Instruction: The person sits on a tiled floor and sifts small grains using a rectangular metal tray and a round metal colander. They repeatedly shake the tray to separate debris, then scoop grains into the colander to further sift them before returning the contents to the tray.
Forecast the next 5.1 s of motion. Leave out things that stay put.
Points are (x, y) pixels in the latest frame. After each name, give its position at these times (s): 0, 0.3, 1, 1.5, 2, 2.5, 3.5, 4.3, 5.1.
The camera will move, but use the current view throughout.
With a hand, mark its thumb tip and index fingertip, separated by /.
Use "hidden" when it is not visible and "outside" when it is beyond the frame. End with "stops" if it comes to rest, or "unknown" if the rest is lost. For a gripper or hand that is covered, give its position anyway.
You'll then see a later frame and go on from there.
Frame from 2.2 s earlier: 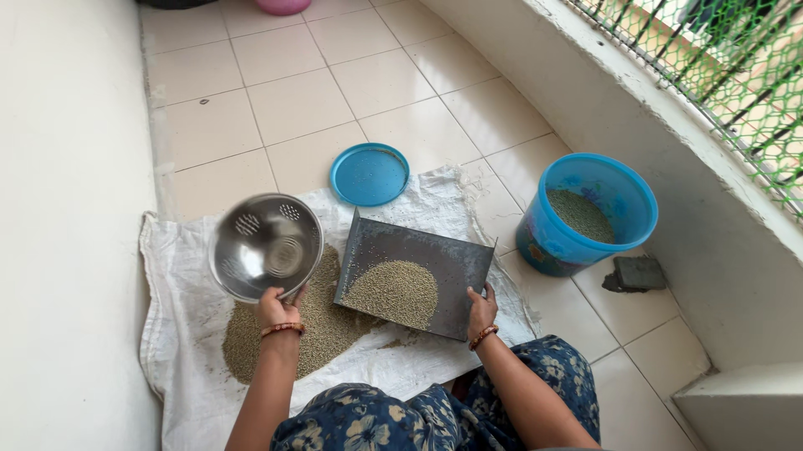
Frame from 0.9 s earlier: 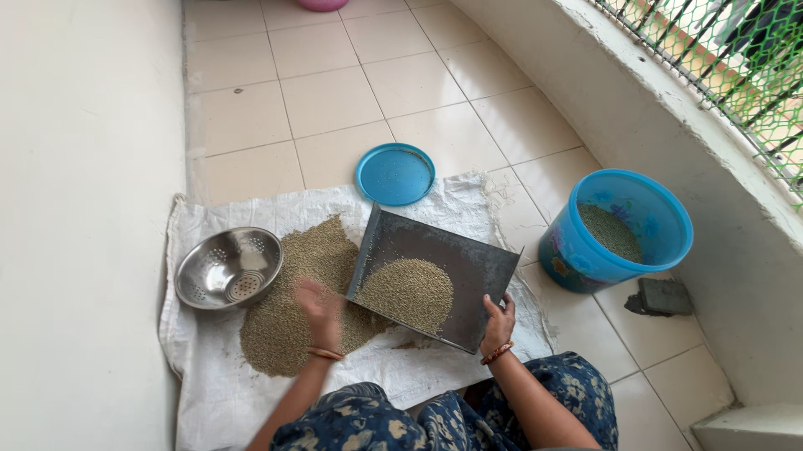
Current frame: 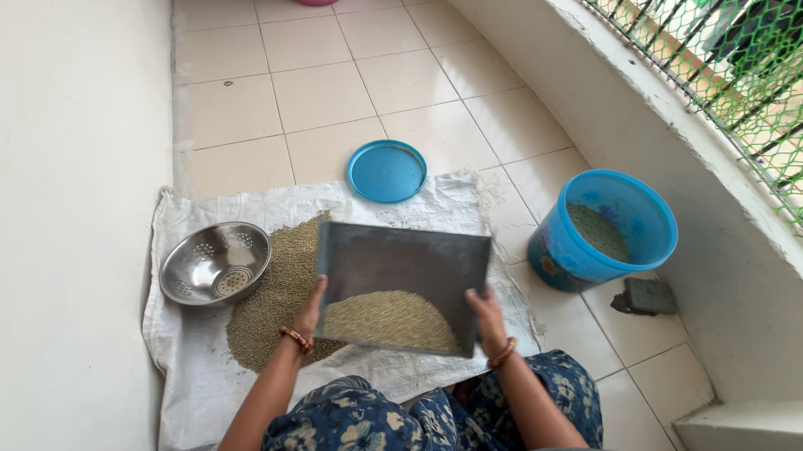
rectangular metal tray: (401, 288) (408, 318) (396, 288) (389, 276) (385, 303) (383, 326) (379, 283) (383, 303) (389, 334)
left hand: (319, 282)/(322, 281) (323, 311)/(329, 309) (315, 285)/(318, 278) (298, 285)/(300, 272) (297, 293)/(301, 288) (307, 308)/(309, 303) (279, 285)/(283, 273) (300, 302)/(299, 288) (302, 324)/(305, 329)
right hand: (473, 293)/(478, 279) (480, 295)/(489, 297) (490, 268)/(479, 269) (494, 265)/(484, 262) (485, 273)/(482, 276) (470, 289)/(467, 291) (480, 264)/(469, 273) (480, 278)/(472, 276) (465, 299)/(469, 318)

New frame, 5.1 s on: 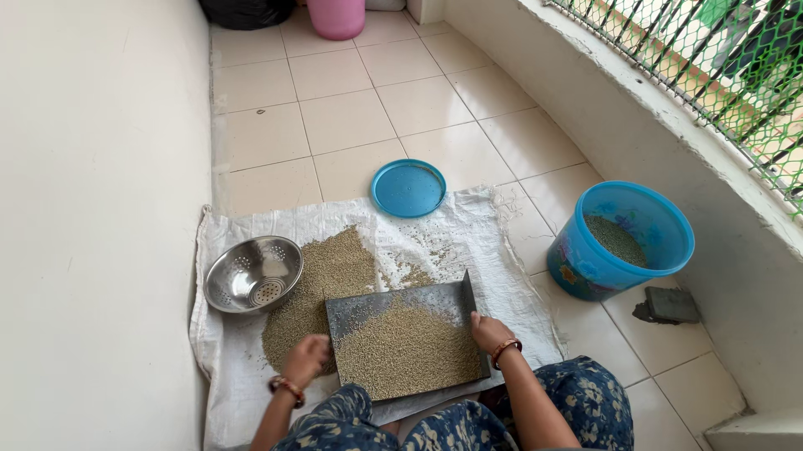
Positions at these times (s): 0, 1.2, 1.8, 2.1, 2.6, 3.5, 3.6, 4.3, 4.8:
rectangular metal tray: (404, 338) (413, 279) (413, 279) (428, 293) (429, 316) (427, 303) (412, 299) (417, 272) (416, 286)
white woven sack: (370, 313) (370, 313) (367, 264) (363, 276) (374, 295) stops
left hand: (321, 339)/(324, 345) (223, 297)/(206, 296) (226, 293)/(194, 297) (234, 334)/(195, 323) (340, 335)/(333, 335) (375, 347)/(356, 329) (362, 337)/(351, 325) (348, 289)/(343, 269) (353, 321)/(346, 314)
right hand: (474, 311)/(480, 330) (476, 207)/(483, 205) (503, 194)/(516, 184) (475, 269)/(490, 258) (491, 313)/(502, 301) (491, 306)/(493, 295) (488, 305)/(491, 293) (476, 315)/(474, 307) (480, 318)/(479, 305)

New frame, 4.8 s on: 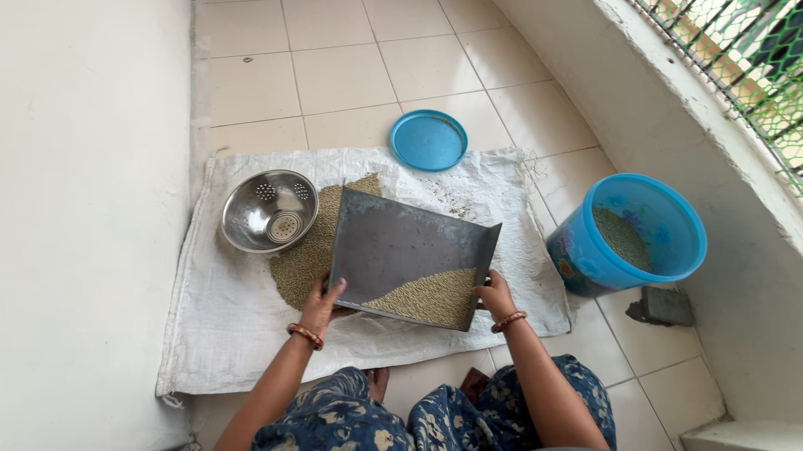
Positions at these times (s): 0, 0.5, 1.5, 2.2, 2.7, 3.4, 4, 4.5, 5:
rectangular metal tray: (412, 259) (415, 272) (377, 259) (443, 256) (462, 260) (436, 273) (434, 266) (435, 275) (433, 285)
left hand: (340, 283)/(333, 272) (343, 283)/(334, 266) (341, 271)/(320, 245) (384, 270)/(374, 247) (400, 266)/(388, 246) (392, 290)/(379, 261) (395, 333)/(383, 306) (396, 323)/(381, 304) (382, 328)/(382, 304)
right hand: (475, 289)/(475, 276) (482, 302)/(483, 291) (394, 326)/(390, 329) (473, 304)/(474, 295) (492, 296)/(490, 289) (435, 339)/(433, 345) (454, 231)/(448, 210) (481, 273)/(485, 266) (472, 271)/(470, 261)

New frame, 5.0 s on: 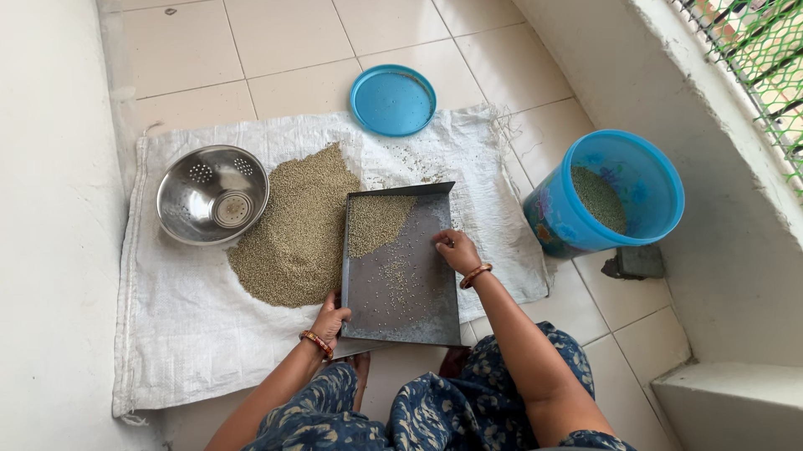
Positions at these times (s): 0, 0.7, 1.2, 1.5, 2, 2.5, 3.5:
left hand: (350, 315)/(348, 289) (347, 317)/(347, 289) (350, 316)/(345, 290) (342, 315)/(337, 296) (355, 260)/(365, 240) (374, 257)/(386, 242) (358, 245)/(367, 231)
right hand: (440, 246)/(437, 237) (435, 255)/(427, 247) (412, 255)/(400, 255) (439, 269)/(434, 259) (431, 277)/(427, 262) (428, 260)/(422, 252) (394, 293)/(372, 292)

